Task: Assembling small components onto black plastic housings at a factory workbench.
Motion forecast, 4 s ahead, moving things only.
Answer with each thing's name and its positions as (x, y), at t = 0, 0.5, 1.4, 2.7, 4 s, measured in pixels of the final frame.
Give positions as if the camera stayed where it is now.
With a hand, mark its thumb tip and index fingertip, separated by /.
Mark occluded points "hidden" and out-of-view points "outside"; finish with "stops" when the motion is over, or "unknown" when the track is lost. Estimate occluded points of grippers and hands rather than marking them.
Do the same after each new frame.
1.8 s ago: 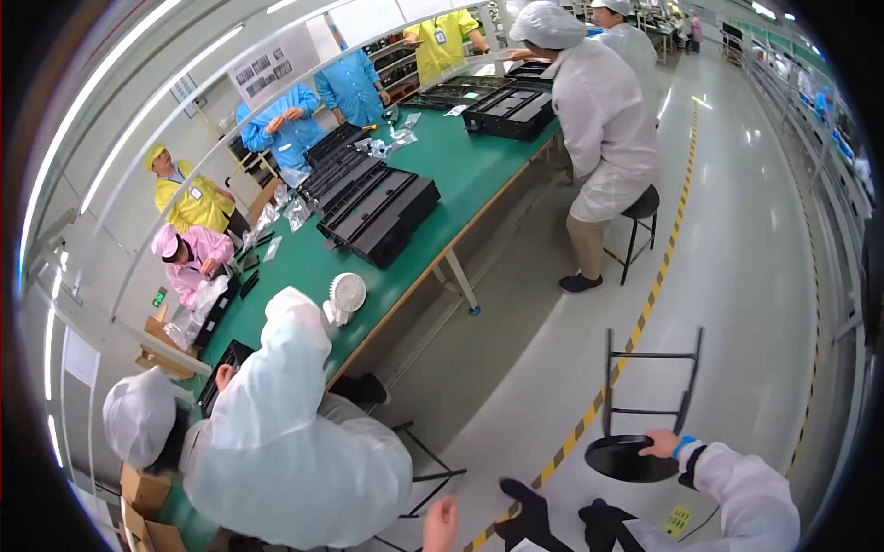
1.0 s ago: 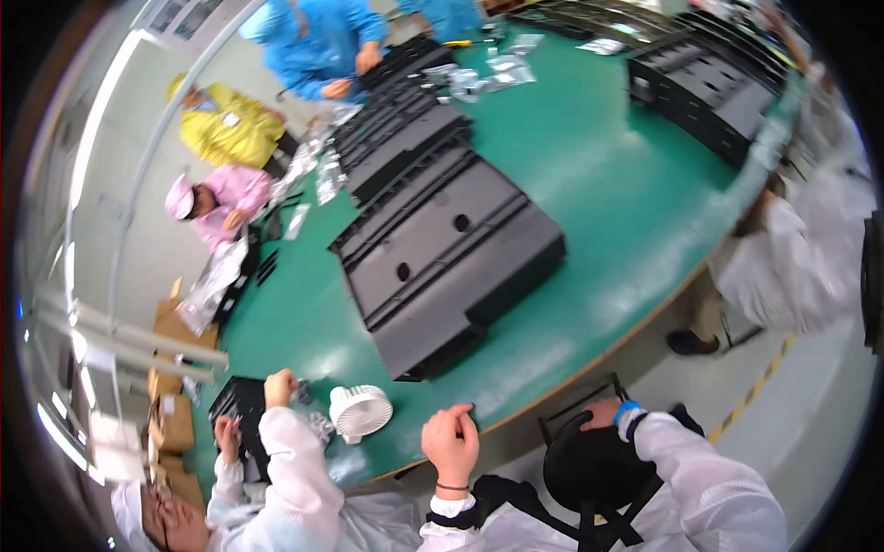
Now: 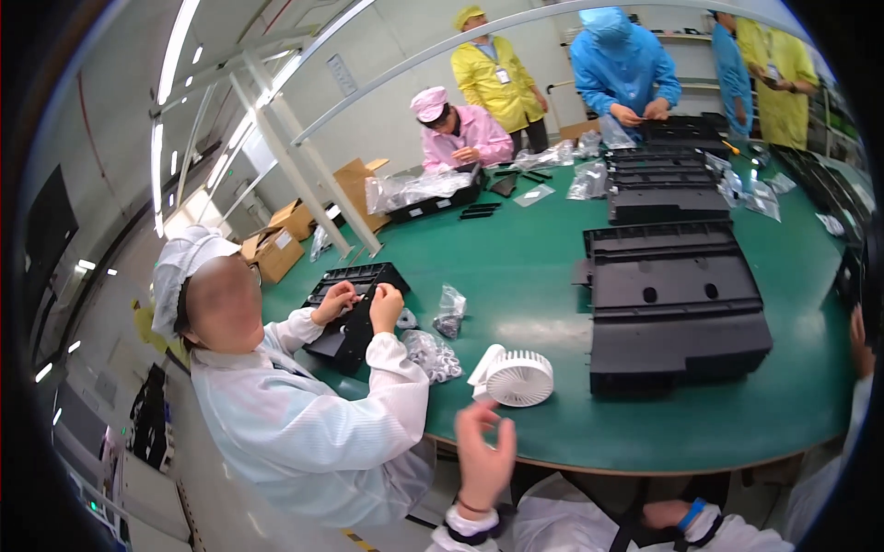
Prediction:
left hand: (514, 424)/(498, 403) (479, 387)/(466, 362) (408, 355)/(406, 354) (416, 341)/(414, 334) (455, 271)/(453, 271)
right hand: (637, 517)/(643, 506) (711, 492)/(709, 472) (460, 429)/(462, 425) (522, 479)/(523, 471) (802, 338)/(801, 347)

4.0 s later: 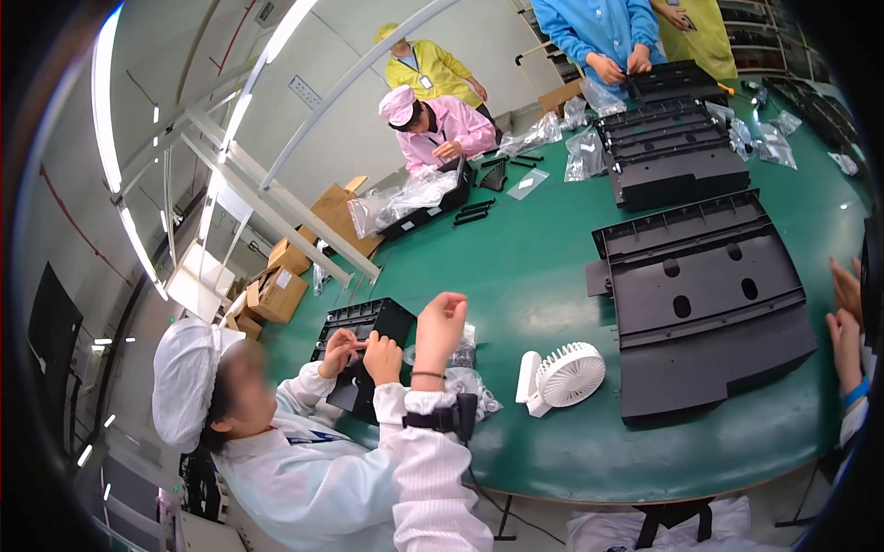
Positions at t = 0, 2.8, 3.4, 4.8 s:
small clear bag of black parts: (464, 345) (597, 457) (639, 466) (657, 456)
left hand: (463, 302)/(462, 301) (559, 484)/(568, 473) (613, 496)/(632, 483) (630, 477)/(634, 472)
right hand: (840, 310)/(840, 319) (681, 481)/(670, 461) (656, 482)/(646, 470) (860, 305)/(862, 306)

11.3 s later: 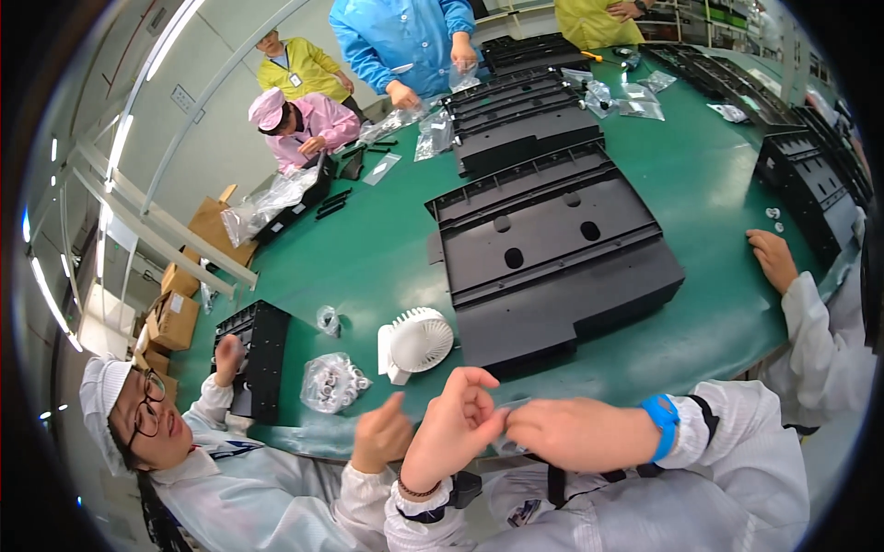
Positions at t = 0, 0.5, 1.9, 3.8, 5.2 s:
small clear bag of black parts: (508, 432) (521, 439) (569, 411) (588, 389) (357, 324)
left hand: (505, 416)/(490, 386) (528, 453)/(516, 421) (573, 417)/(564, 394) (559, 412)/(550, 380) (349, 327)/(338, 309)
right hand: (538, 453)/(515, 442) (559, 436)/(546, 432) (591, 422)/(584, 396) (732, 235)/(731, 234) (710, 248)/(713, 218)

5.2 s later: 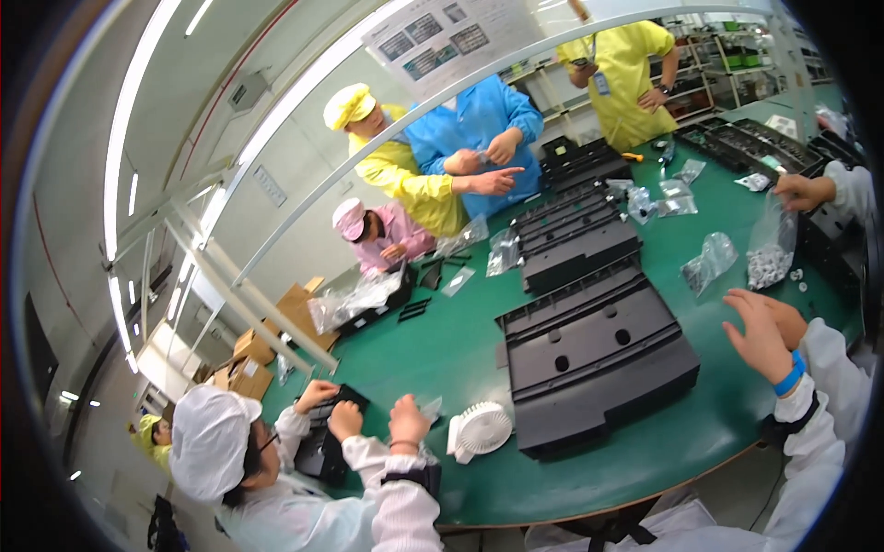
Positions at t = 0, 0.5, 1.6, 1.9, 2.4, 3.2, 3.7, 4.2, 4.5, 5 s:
small white portable fan: (479, 431) (476, 423) (459, 411) (459, 412) (466, 409) (454, 412) stops
clear bag of dark hardware: hidden (652, 204) (652, 204) (681, 275) (703, 263) stops
left hand: (422, 414)/(413, 398) (481, 451)/(459, 429) (462, 437)/(442, 419) (461, 434)/(439, 414) (468, 430)/(440, 409) (509, 402)/(519, 400) (493, 392)/(510, 401) (484, 390)/(485, 410) (472, 395)/(472, 399) (508, 316)/(501, 308)
right hand: (730, 328)/(731, 301) (676, 331)/(682, 302) (698, 274)/(704, 269) (684, 286)/(691, 290) (734, 265)/(741, 253) (668, 298)/(671, 303) (674, 293)/(669, 301) (711, 267)/(690, 274) (706, 276)/(686, 281) (663, 328)/(666, 311)

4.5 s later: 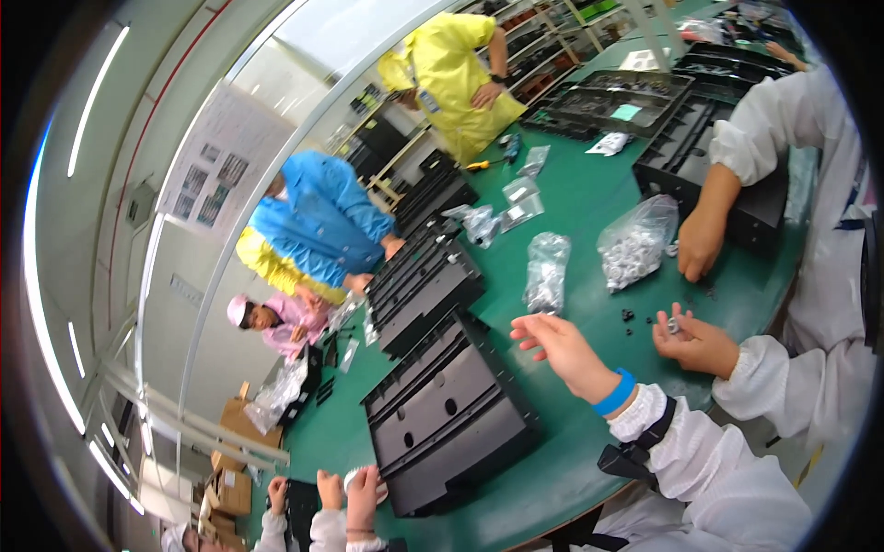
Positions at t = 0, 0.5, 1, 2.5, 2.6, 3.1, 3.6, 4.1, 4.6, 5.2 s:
large black plastic housing: (449, 414) (449, 414) (450, 414) (403, 505) (401, 509) (412, 491) (429, 480) (418, 474) (420, 478) (460, 427)
left hand: (372, 468)/(379, 469) (372, 398)/(365, 391) (409, 364)/(405, 373) (364, 448)/(339, 434) (370, 455)/(335, 430) (259, 452)/(250, 427) (329, 430)/(382, 426) (343, 437)/(377, 440) (367, 507)/(354, 466) (371, 403)/(354, 390)
right hand: (529, 319)/(512, 327) (501, 382)/(510, 355) (503, 391)/(519, 364) (340, 438)/(361, 432) (341, 436)/(367, 435) (377, 402)/(417, 411) (403, 369)/(429, 397) (516, 540)/(510, 439) (514, 472)/(502, 433) (533, 365)/(522, 347)

